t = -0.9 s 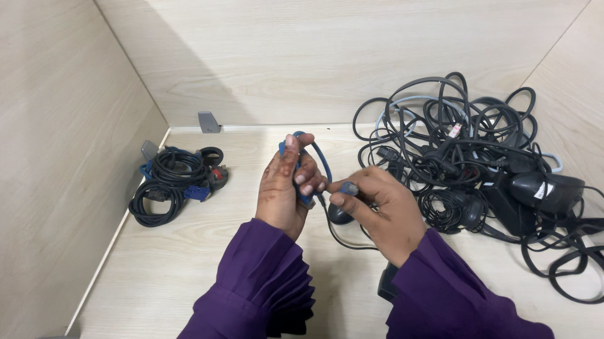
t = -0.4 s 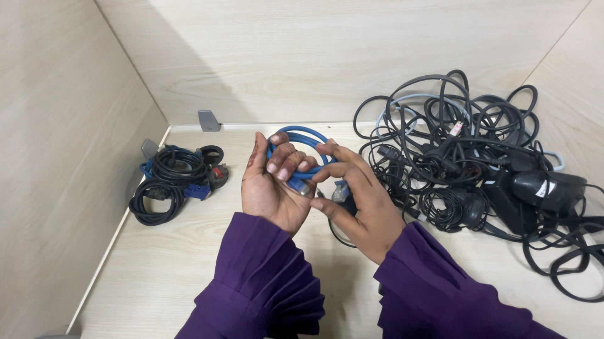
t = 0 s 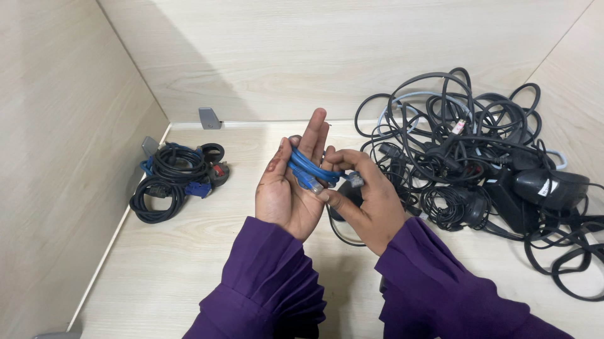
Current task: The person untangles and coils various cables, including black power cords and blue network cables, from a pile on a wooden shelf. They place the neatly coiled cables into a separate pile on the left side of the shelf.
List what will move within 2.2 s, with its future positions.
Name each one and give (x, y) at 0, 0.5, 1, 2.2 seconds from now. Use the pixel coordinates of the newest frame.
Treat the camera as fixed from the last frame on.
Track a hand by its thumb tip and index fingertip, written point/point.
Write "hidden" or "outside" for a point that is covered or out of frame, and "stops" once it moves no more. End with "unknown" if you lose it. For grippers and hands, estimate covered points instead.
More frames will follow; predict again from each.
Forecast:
blue network cable: (314, 169) (321, 178) (333, 170) (353, 200)
left hand: (280, 136)/(295, 145) (294, 143)/(311, 157) (331, 158)/(341, 177) (349, 167)/(362, 160)
right hand: (320, 195)/(333, 161) (321, 190)/(323, 176) (339, 189)/(342, 182) (394, 146)/(386, 162)

